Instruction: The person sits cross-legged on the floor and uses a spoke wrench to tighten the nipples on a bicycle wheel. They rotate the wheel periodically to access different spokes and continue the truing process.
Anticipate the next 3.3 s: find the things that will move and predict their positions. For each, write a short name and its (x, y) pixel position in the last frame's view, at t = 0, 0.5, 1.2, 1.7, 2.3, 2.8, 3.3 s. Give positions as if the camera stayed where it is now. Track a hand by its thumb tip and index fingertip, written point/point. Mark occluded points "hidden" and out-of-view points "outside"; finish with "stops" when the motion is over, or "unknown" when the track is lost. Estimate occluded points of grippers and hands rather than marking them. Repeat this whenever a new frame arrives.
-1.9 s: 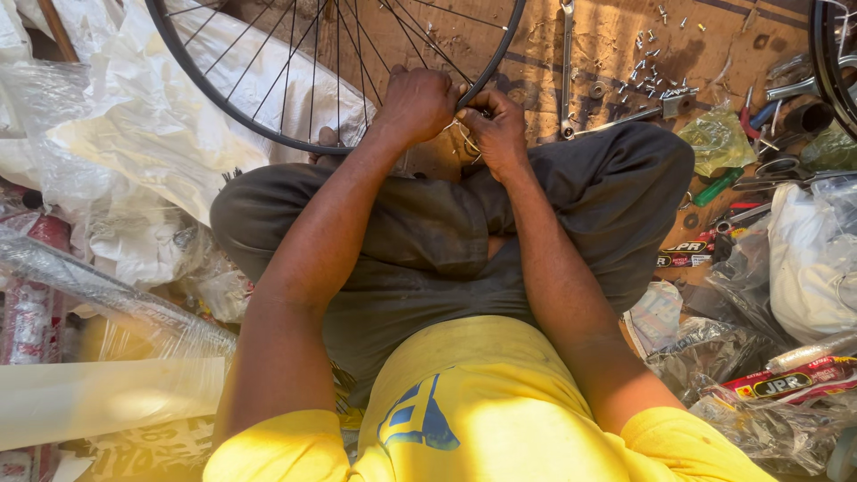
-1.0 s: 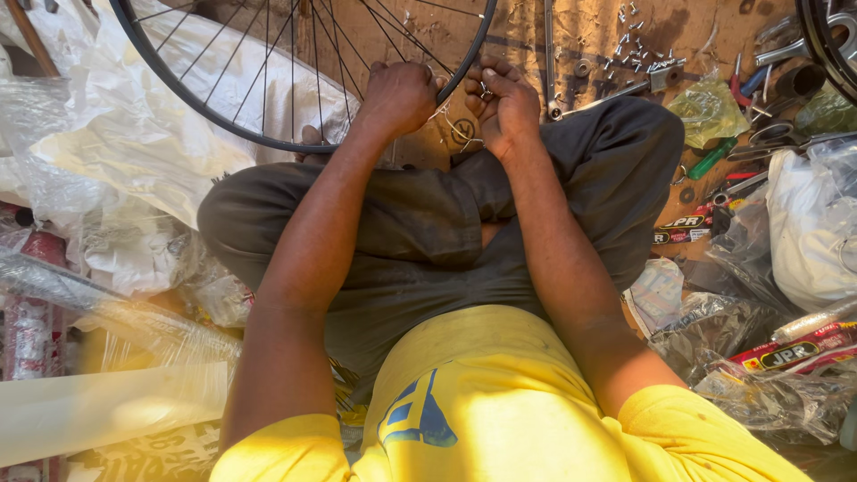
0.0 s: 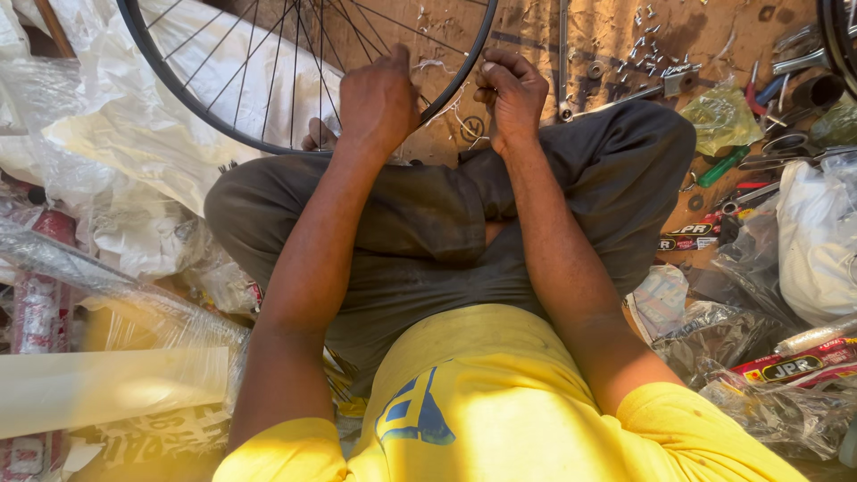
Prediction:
left hand: (415, 95)/(402, 78) (420, 86)/(421, 86) (448, 64)/(439, 68) (443, 66)/(441, 80) (445, 66)/(440, 71) (448, 60)/(438, 72) (449, 70)/(444, 77)
right hand: (488, 65)/(488, 57) (461, 84)/(467, 76) (451, 91)/(457, 86) (452, 89)/(459, 82) (451, 88)/(459, 83) (451, 88)/(454, 82) (453, 92)/(453, 85)

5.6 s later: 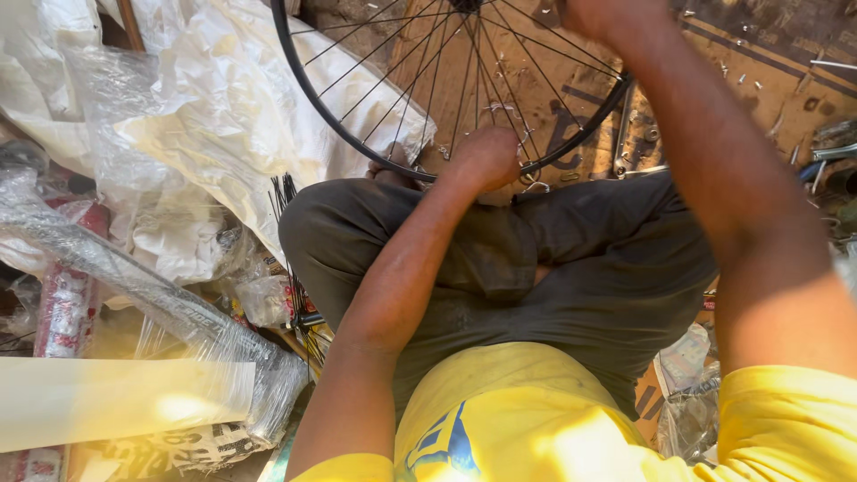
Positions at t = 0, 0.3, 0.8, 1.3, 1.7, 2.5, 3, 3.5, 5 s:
black spoked bicycle wheel: (462, 33) (459, 43) (458, 61) (469, 57) (456, 52) (448, 61) (440, 71) (440, 90) (433, 92)
handful of silver spoke nipples: hidden hidden hidden hidden hidden (687, 107) (586, 160) (566, 169) (569, 169)
left hand: (506, 161)/(503, 158) (497, 169)/(489, 167) (475, 175)/(465, 171) (488, 87)/(461, 96) (485, 62)/(486, 56) (482, 37)/(487, 45) (483, 49)/(494, 61) (519, 139)/(508, 140) (529, 149)/(530, 138)

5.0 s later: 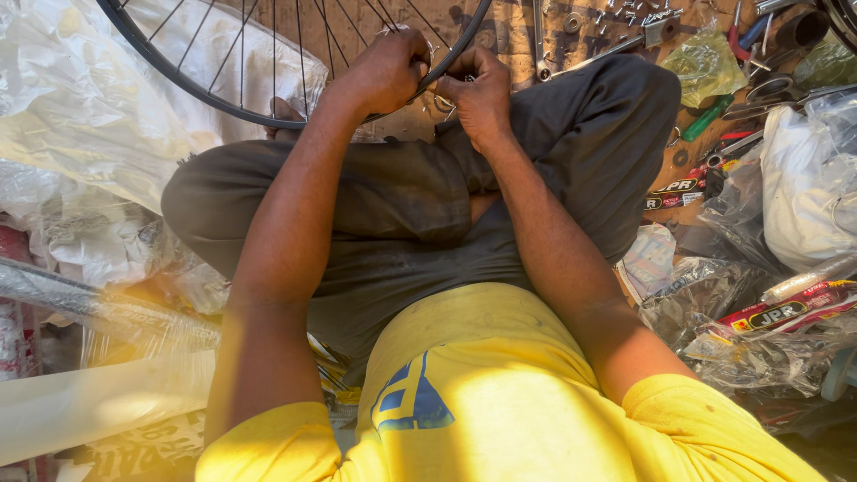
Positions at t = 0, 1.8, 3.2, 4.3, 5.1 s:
black spoked bicycle wheel: (292, 20) (294, 7) outside outside outside
handful of silver spoke nipples: (469, 79) hidden hidden (497, 59) (486, 86)
left hand: (422, 66)/(421, 53) (451, 11)/outside (430, 42)/(414, 55) (427, 58)/(420, 59) (439, 48)/(438, 60)
right hand: (430, 77)/(446, 72) (435, 67)/(451, 62) (443, 71)/(447, 61) (510, 38)/(502, 21) (454, 71)/(458, 60)

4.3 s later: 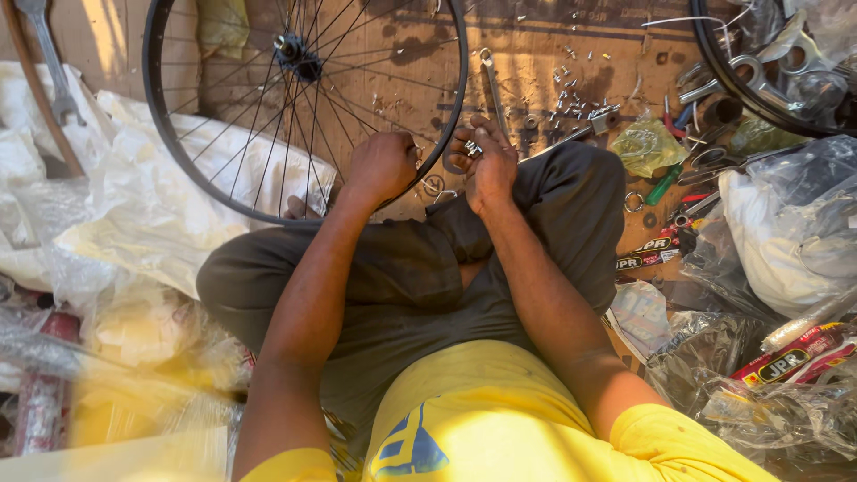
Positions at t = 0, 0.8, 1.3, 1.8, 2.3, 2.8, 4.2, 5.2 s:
handful of silver spoke nipples: (473, 147) (464, 168) (456, 172) (454, 165) (451, 161) hidden hidden hidden
left hand: (415, 151)/(410, 152) (423, 143)/(424, 151) (423, 144)/(422, 149) (421, 143)/(421, 154) (420, 145)/(423, 151) (422, 141)/(412, 156) (421, 141)/(408, 163) (330, 59)/(326, 51)
right hand: (481, 131)/(473, 119) (437, 159)/(440, 150) (432, 167)/(433, 163) (429, 164)/(436, 155) (423, 162)/(427, 155) (429, 159)/(430, 153) (436, 165)/(432, 160) (470, 111)/(472, 105)

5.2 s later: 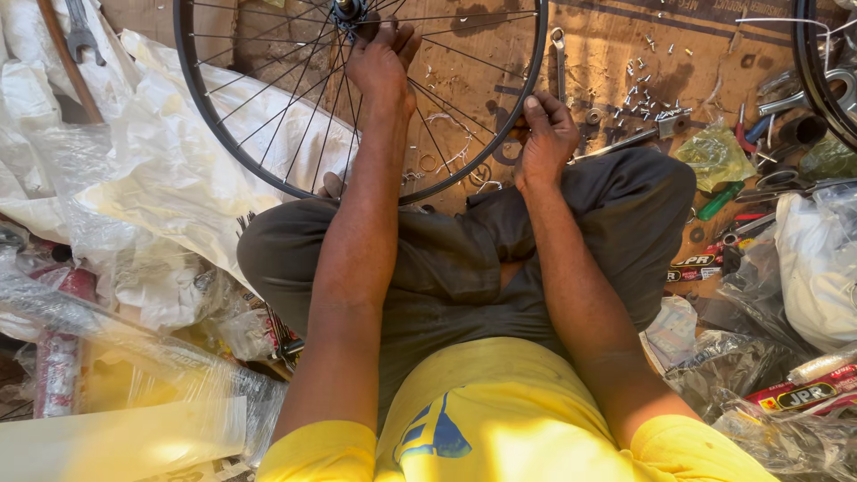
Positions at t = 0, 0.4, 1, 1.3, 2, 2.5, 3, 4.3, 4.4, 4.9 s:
black spoked bicycle wheel: (360, 37) (360, 37) (358, 52) (359, 53) (356, 80) (354, 84) (356, 87) (347, 56) (350, 42) (346, 35)
left hand: (385, 27)/(381, 18) (374, 16)/(386, 5) (424, 102)/(416, 117) (443, 169)/(436, 169) (467, 115)/(455, 113) (465, 116)/(453, 115) (468, 113)/(455, 112) (465, 141)/(459, 137) (472, 138)/(467, 134) (480, 124)/(459, 145)
right hand: (531, 99)/(533, 93) (536, 102)/(537, 95) (526, 102)/(523, 93) (528, 102)/(530, 92) (479, 149)/(482, 146) (473, 152)/(481, 149) (477, 151)/(483, 148) (473, 154)/(480, 145) (477, 154)/(483, 144) (483, 148)/(488, 137)

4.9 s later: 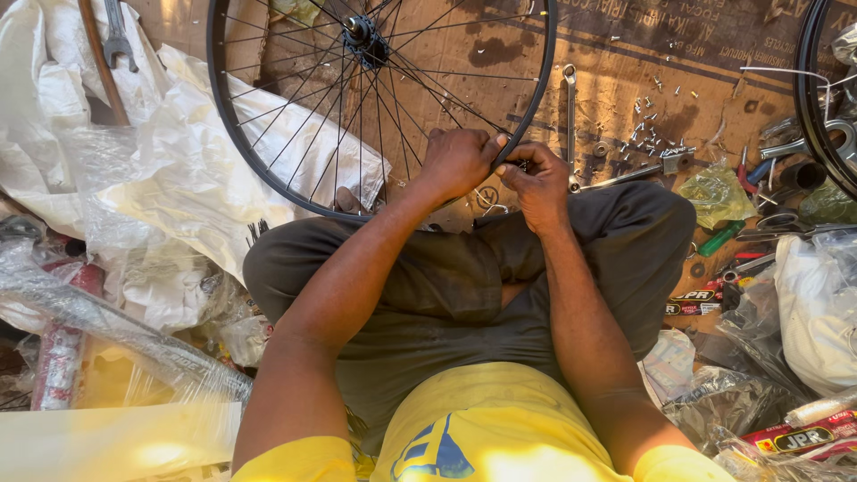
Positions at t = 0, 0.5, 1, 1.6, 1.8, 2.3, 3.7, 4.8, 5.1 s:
black spoked bicycle wheel: (375, 51) (374, 55) (374, 70) (377, 83) (382, 97) (381, 86) (377, 105) (405, 102) (406, 101)
left hand: (498, 143)/(476, 162) (490, 148)/(477, 153) (483, 154)/(478, 153) (459, 164)/(441, 159) (470, 167)/(459, 161) (487, 157)/(482, 152) (487, 144)/(487, 153) (498, 162)/(485, 165) (501, 156)/(481, 169)
right hand: (500, 166)/(506, 156) (494, 170)/(500, 158) (502, 166)/(499, 159) (548, 138)/(545, 128) (543, 137)/(546, 128) (539, 138)/(537, 130) (491, 163)/(509, 158) (512, 177)/(515, 172) (512, 178)/(513, 173)

